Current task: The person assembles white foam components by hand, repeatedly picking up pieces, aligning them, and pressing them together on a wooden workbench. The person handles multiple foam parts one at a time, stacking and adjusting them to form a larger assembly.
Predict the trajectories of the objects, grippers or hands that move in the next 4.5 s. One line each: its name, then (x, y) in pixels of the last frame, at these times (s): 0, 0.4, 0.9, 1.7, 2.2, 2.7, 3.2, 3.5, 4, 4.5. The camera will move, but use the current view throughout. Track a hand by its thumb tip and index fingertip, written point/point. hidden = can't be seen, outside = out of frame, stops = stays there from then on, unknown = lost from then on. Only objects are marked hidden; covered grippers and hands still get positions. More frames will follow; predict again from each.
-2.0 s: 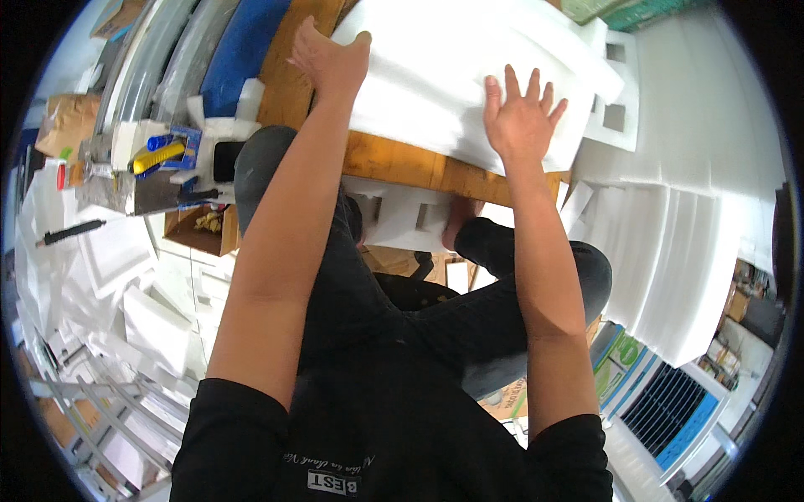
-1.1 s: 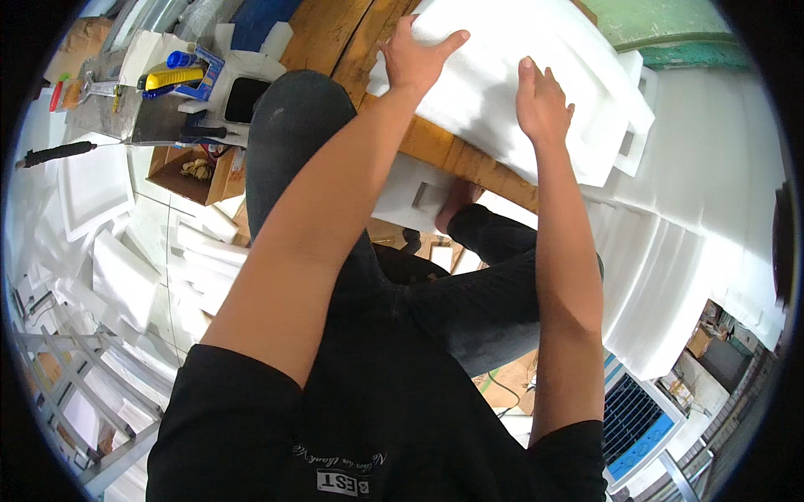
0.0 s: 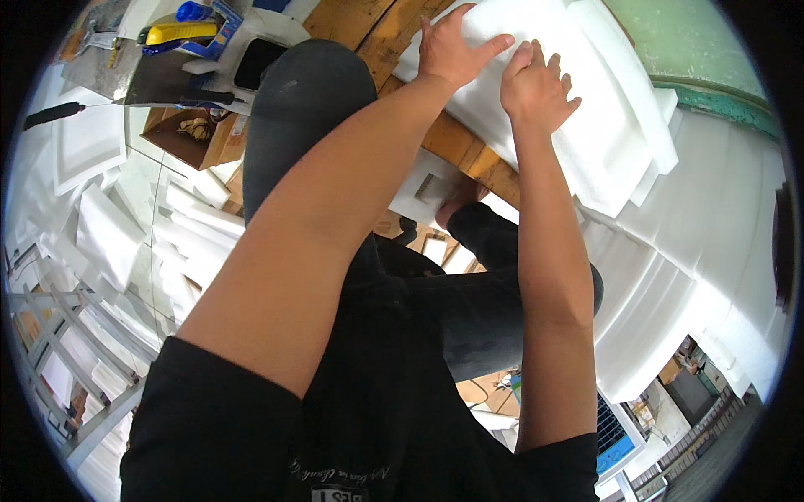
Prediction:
white foam tray: (553, 82) (562, 85) (603, 99) (637, 124) (663, 157) (670, 147) (648, 86) (632, 84) (587, 106) (551, 88)
left hand: (506, 42)/(465, 5) (509, 37)/(469, 4) (504, 35)/(468, 10) (499, 32)/(458, 4) (494, 26)/outside (481, 18)/(470, 7) outside/(469, 1) (513, 42)/(473, 1) (512, 46)/outside (512, 38)/outside
right hand: (525, 48)/(540, 42) (522, 49)/(538, 38) (519, 41)/(535, 35) (571, 117)/(587, 112) (642, 200)/(624, 167) (644, 203)/(630, 169) (644, 212)/(631, 181) (610, 180)/(612, 185) (612, 172)/(630, 184) (601, 94)/(617, 79)

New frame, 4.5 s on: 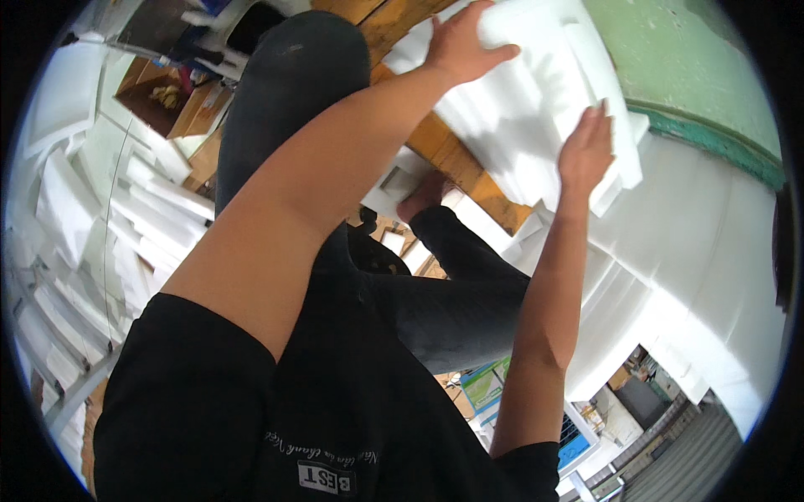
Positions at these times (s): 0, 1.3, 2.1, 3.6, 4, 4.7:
white foam tray: (553, 94) (653, 187) (583, 64) (526, 21) stops
long white foam strip: (603, 88) (603, 88) (693, 191) outside hidden outside
left hand: (514, 44)/outside (452, 51)/(456, 24) (488, 70)/(479, 64) (506, 232)/(513, 232) (526, 237)/(535, 236) (510, 227)/(522, 224)
right hand: (588, 110)/(604, 100) (543, 301)/(556, 269) (661, 206)/(661, 208) unknown

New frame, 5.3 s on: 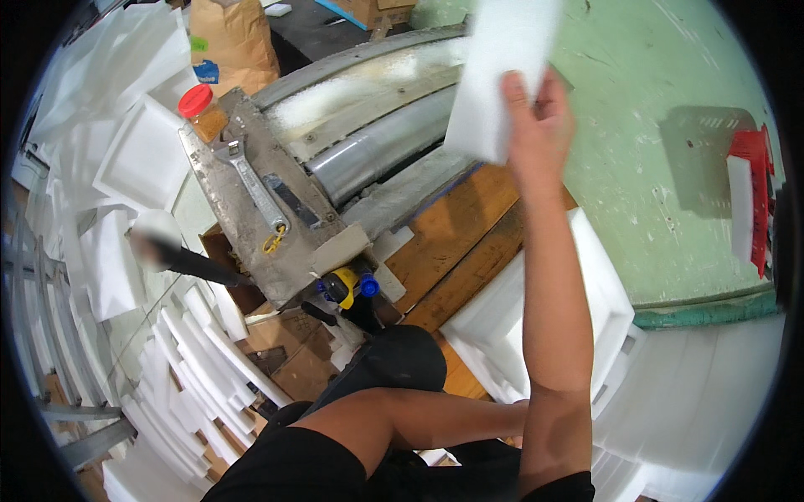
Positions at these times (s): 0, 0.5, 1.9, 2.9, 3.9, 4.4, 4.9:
white foam tray: (553, 314) (553, 314) (553, 314) (553, 314) (553, 314) (559, 329) (560, 341)
long white foam strip: (509, 56) (474, 37) (616, 295) (592, 82) (483, 23) (645, 208) (584, 363)
left hand: (534, 447)/(545, 443) (539, 443)/(549, 440) (571, 261)/(587, 272) (545, 238)/(557, 235) (565, 284)/(569, 274) (505, 340)/(506, 289) (510, 298)/(510, 273)
right hand: (484, 81)/(517, 61) (429, 82)/(459, 75) (622, 332)/(605, 302) (506, 111)/(519, 105) (436, 69)/(457, 67) (663, 226)/(630, 206) (569, 413)/(592, 394)

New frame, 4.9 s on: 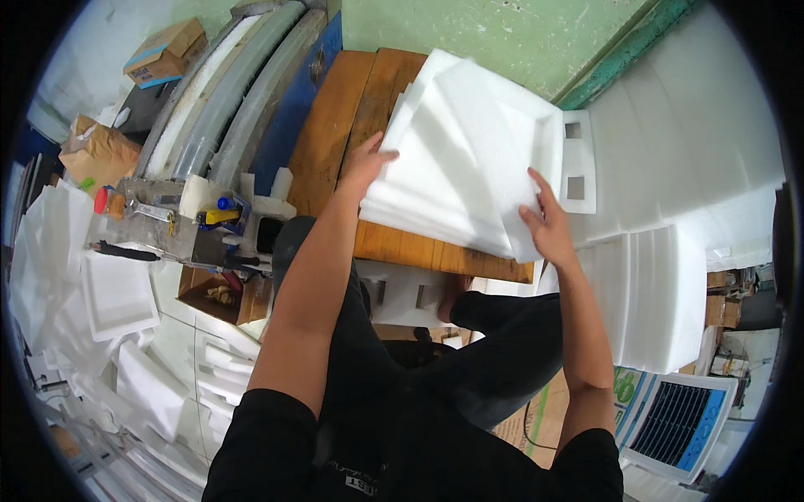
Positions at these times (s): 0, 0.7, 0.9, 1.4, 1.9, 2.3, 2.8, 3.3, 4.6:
white foam tray: (467, 153) (467, 156) (464, 153) (460, 153) (462, 152) (463, 153) (458, 157) (455, 157) (500, 155)
long white foam strip: (492, 151) (439, 189) (437, 189) (433, 188) (434, 189) (434, 189) (437, 190) (440, 192) (457, 196)
left hand: (390, 152)/(382, 137) (377, 142)/(380, 156) (377, 142)/(379, 162) (376, 141)/(379, 156) (377, 141)/(380, 158) (376, 140)/(380, 161) (401, 143)/(387, 151) (414, 156)/(394, 145) (488, 216)/(519, 229)
right hand: (524, 205)/(530, 172) (507, 229)/(490, 200) (509, 227)/(490, 198) (509, 225)/(492, 196) (509, 223)/(491, 194) (507, 222)/(491, 193) (508, 216)/(490, 188) (507, 211)/(486, 185) (535, 208)/(539, 203)

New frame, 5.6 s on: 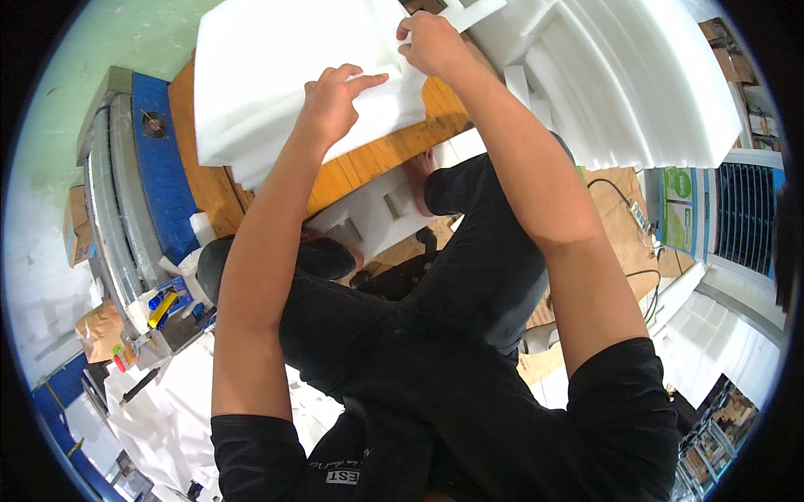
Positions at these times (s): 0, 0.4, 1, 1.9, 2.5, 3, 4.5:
white foam tray: (305, 60) (304, 61) (304, 80) (327, 92) (333, 87) (293, 73) (290, 72)
long white foam strip: (301, 115) (301, 113) (308, 120) (326, 113) (323, 121) (294, 116) (295, 118)
left hand: (342, 101)/(380, 79) (363, 92)/(378, 68) (389, 90)/(377, 76) (311, 105)/(314, 95) (315, 105)/(315, 87) (234, 119)/(202, 134) (233, 117)/(212, 133)
right hand: (404, 48)/(404, 38) (414, 53)/(417, 44) (428, 60)/(430, 54) (372, 87)/(363, 69) (342, 101)/(341, 73) (332, 101)/(337, 74) (272, 123)/(273, 99)

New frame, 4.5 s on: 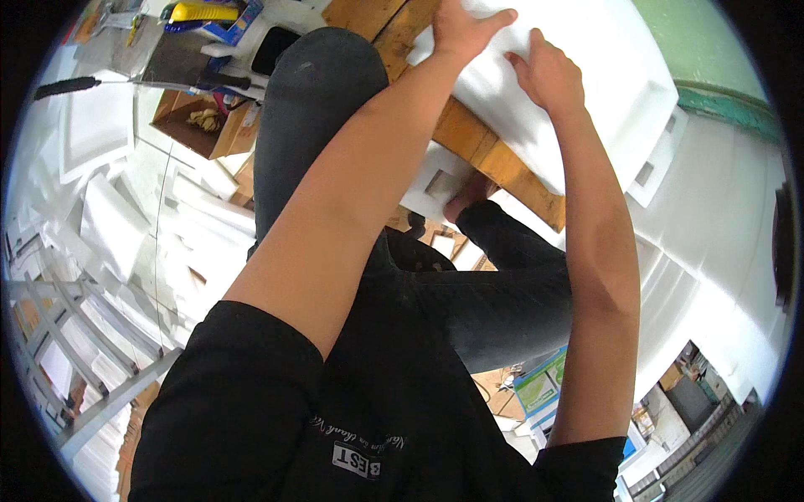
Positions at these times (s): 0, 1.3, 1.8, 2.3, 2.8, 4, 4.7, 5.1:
white foam tray: (580, 75) (581, 63) (581, 64) (581, 65) (575, 55) (586, 67) (587, 73) (592, 76)
left hand: (512, 11)/outside outside outside outside (515, 20)/outside stops
right hand: (511, 54)/(535, 49) (482, 31)/(503, 27) (484, 33)/(504, 29) (483, 29)/(507, 28) (546, 22)/(546, 16) (529, 29)/(538, 21) stops

